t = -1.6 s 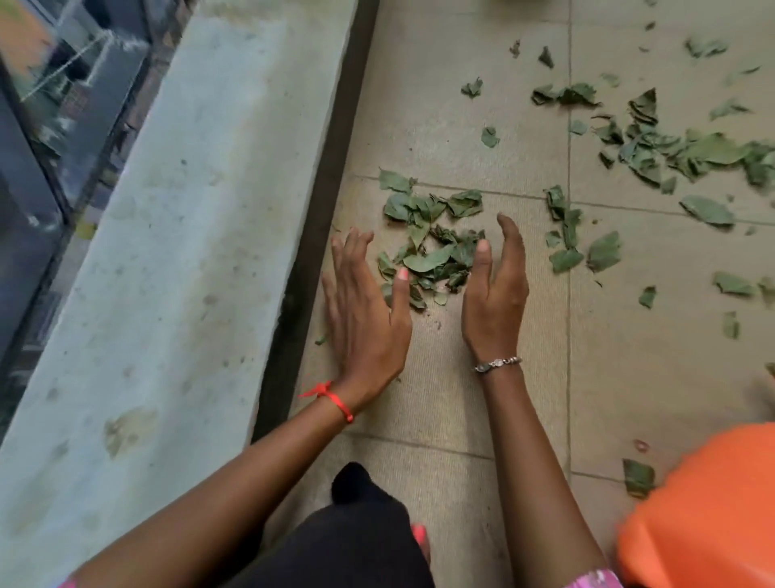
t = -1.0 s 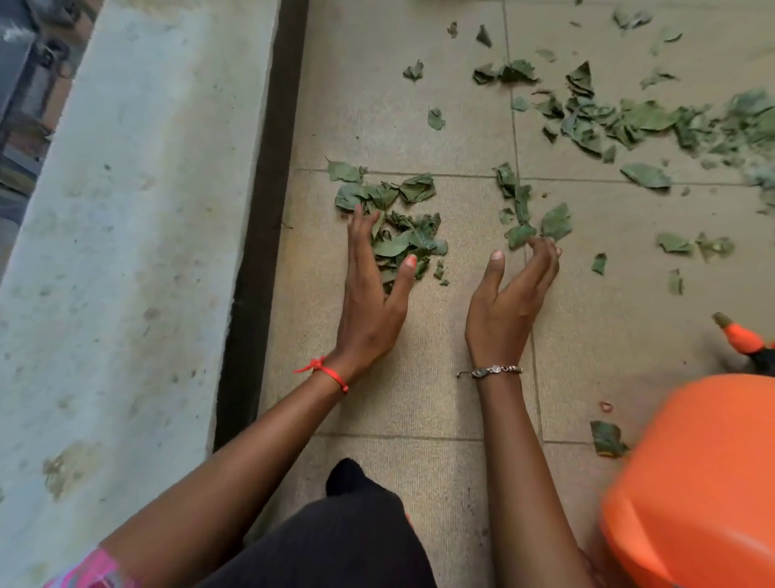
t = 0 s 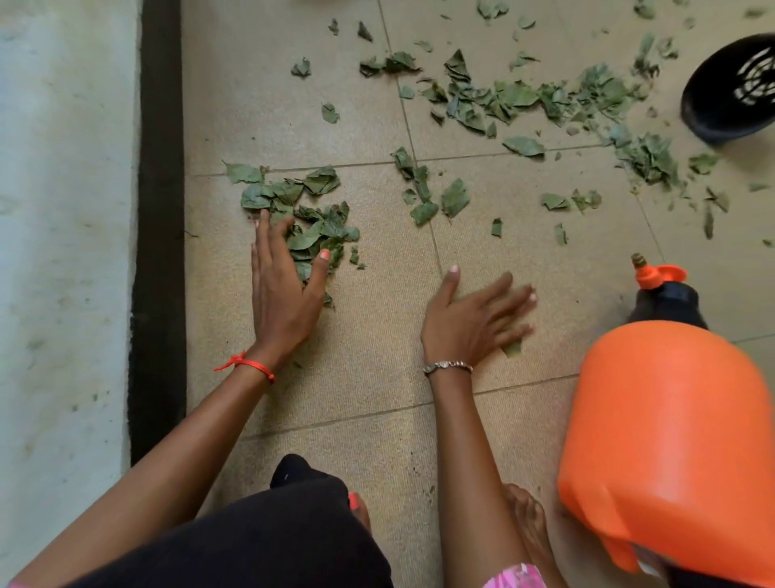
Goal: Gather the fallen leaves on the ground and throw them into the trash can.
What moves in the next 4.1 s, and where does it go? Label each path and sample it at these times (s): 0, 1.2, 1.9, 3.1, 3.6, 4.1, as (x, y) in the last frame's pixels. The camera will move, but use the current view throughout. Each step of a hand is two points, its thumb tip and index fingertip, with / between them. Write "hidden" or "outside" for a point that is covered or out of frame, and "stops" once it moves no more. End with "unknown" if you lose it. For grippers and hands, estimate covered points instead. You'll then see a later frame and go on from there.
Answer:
handful of green leaves: (305, 224) (318, 233) (327, 238) (278, 205) (273, 214) hidden
left hand: (324, 249)/(291, 216) (298, 172)/(281, 158) (291, 165)/(310, 159) (268, 171)/(278, 152) (269, 177)/(297, 170) (259, 177)/(290, 165)
right hand: (457, 268)/(512, 274) (384, 157)/(404, 133) (345, 201)/(357, 164) (278, 178)/(272, 165) (266, 157)/(294, 125) (248, 162)/(261, 114)

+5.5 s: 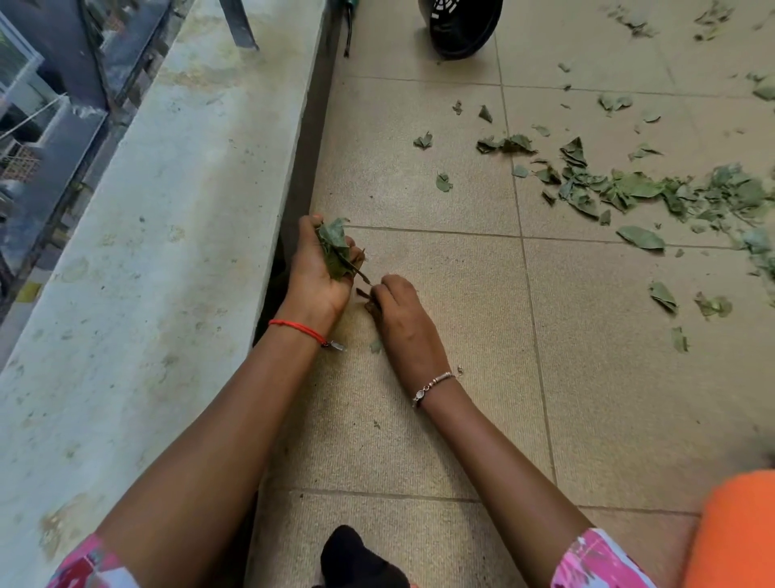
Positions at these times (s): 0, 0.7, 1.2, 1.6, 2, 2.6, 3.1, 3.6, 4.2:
handful of green leaves: (335, 246) (374, 276) (367, 272) (368, 270) (362, 271) (352, 252) (353, 258) (359, 264) (351, 260)
left hand: (325, 213)/(333, 228) (366, 243)/(381, 250) (372, 247)/(405, 238) (379, 239)/(406, 244) (369, 237)/(399, 236) (338, 210)/(362, 213) (338, 218)/(362, 217) (349, 225)/(372, 230) (339, 222)/(364, 222)
right hand: (375, 307)/(372, 295) (401, 245)/(400, 235) (372, 247)/(362, 243) (380, 245)/(378, 213) (357, 229)/(384, 182) (381, 300)/(382, 265) (399, 360)/(387, 340) (427, 386)/(417, 369) (379, 333)/(413, 277)

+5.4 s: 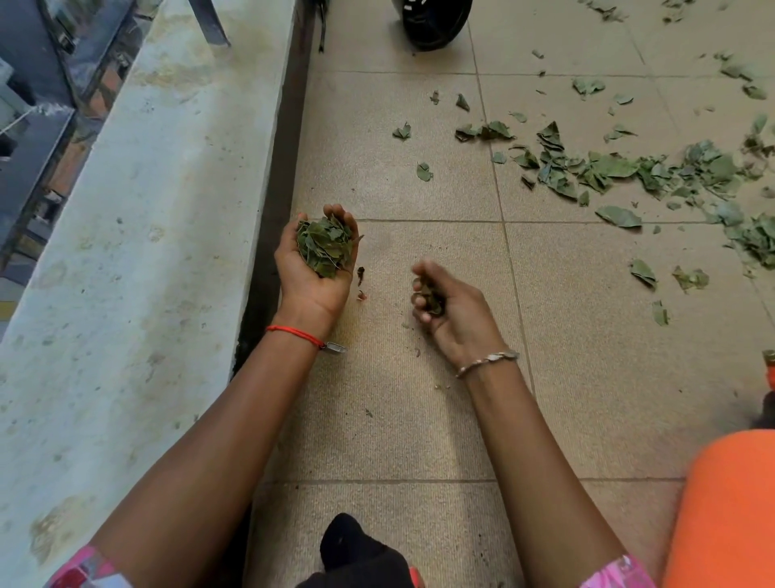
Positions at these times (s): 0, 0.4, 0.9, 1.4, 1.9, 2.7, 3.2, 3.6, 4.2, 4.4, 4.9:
handful of green leaves: (323, 244) (319, 241) (318, 241) (326, 307) (315, 331) (313, 326) (310, 323) (312, 322) (312, 318) (314, 323) (321, 327)
small bunch of leaf scraps: (432, 298) (373, 299) (483, 304) (460, 330) (450, 337) hidden hidden hidden hidden hidden hidden
left hand: (309, 211)/(332, 206) (304, 209)/(326, 203) (304, 207)/(324, 200) (314, 268)/(339, 265) (303, 289)/(324, 291) (299, 286)/(321, 286) (295, 283)/(316, 282) (298, 280)/(319, 281) (298, 275)/(317, 274) (300, 282)/(321, 280) (308, 282)/(326, 285)
right hand: (420, 263)/(414, 272) (352, 294)/(356, 292) (469, 274)/(468, 272) (420, 332)/(425, 314) (423, 330)/(424, 330) (412, 360)/(413, 345) (374, 295)/(375, 290) (372, 289)/(369, 294) (342, 243)/(339, 246) (354, 237)/(347, 241) (397, 310)/(397, 303)

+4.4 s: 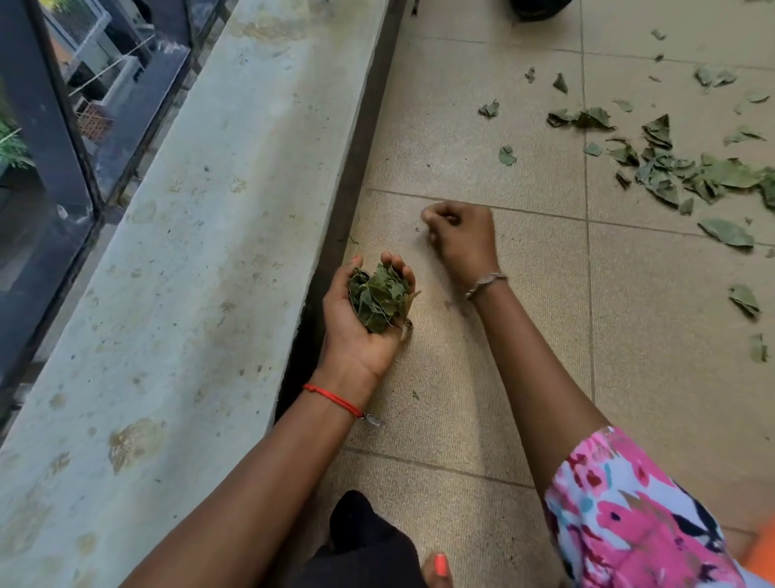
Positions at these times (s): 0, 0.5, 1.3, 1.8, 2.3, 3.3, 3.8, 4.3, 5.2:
handful of green leaves: (380, 297) (389, 305) (385, 301) (387, 302) (392, 253) hidden hidden hidden hidden
small bunch of leaf scraps: hidden hidden hidden (474, 297) (508, 282) hidden hidden hidden hidden
left hand: (372, 254)/(395, 254) (378, 255)/(400, 260) (374, 256)/(392, 255) (371, 255)/(395, 261) (365, 220)/(390, 215) unknown
right hand: (425, 216)/(418, 218) (460, 298)/(460, 291) (452, 316)/(449, 326) (442, 299)/(453, 318) (492, 248)/(490, 239) unknown

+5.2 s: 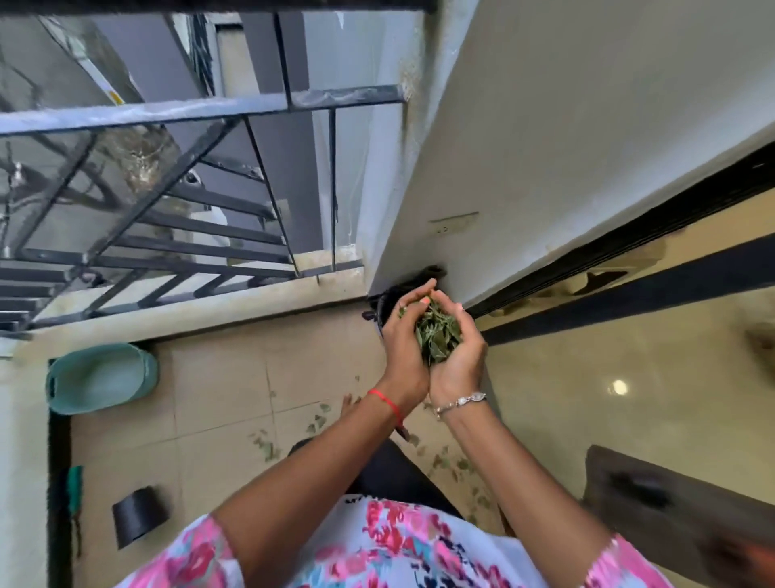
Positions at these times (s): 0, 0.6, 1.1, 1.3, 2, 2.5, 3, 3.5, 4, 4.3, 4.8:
handful of green leaves: (436, 332) (448, 407) (435, 334) (421, 322) (400, 336) hidden hidden hidden hidden hidden hidden
left hand: (429, 308)/(436, 288) (440, 376)/(442, 359) (430, 323)/(429, 315) (403, 305)/(400, 312) (369, 387)/(349, 378) (284, 541)/(255, 546) outside outside outside outside outside
right hand: (448, 303)/(428, 291) (454, 375)/(432, 365) (431, 320)/(425, 320) (429, 306)/(417, 308) (367, 372)/(352, 358) (275, 516)/(256, 509) outside outside outside outside outside

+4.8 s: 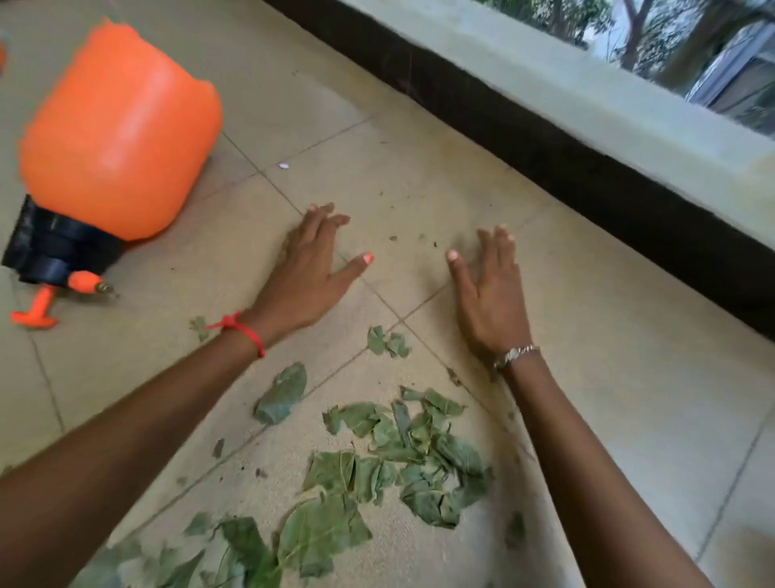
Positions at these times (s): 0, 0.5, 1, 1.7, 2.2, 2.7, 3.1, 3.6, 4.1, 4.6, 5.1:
loose pile of green leaves: (387, 467) (387, 467) (387, 467) (387, 467) (349, 457) (316, 501) (294, 514) (271, 537) (236, 548) (222, 547) (214, 551)
left hand: (368, 250)/(350, 215) (348, 231)/(319, 194) (320, 221)/(312, 196) (303, 209)/(305, 187) (317, 349)/(338, 336) (235, 448)/(245, 414) outside/(185, 512) (183, 537)/(199, 454) (114, 525)/(91, 465) (1, 499)/outside (53, 413)/(43, 383)
right hand: (452, 249)/(483, 222) (342, 210)/(357, 173) (334, 243)/(328, 212) (334, 274)/(315, 252) (326, 300)/(307, 286) (478, 382)/(470, 353) (362, 444)/(399, 374) (297, 467)/(291, 418) (280, 488)/(289, 421) (275, 500)/(292, 420) (268, 512)/(289, 419)

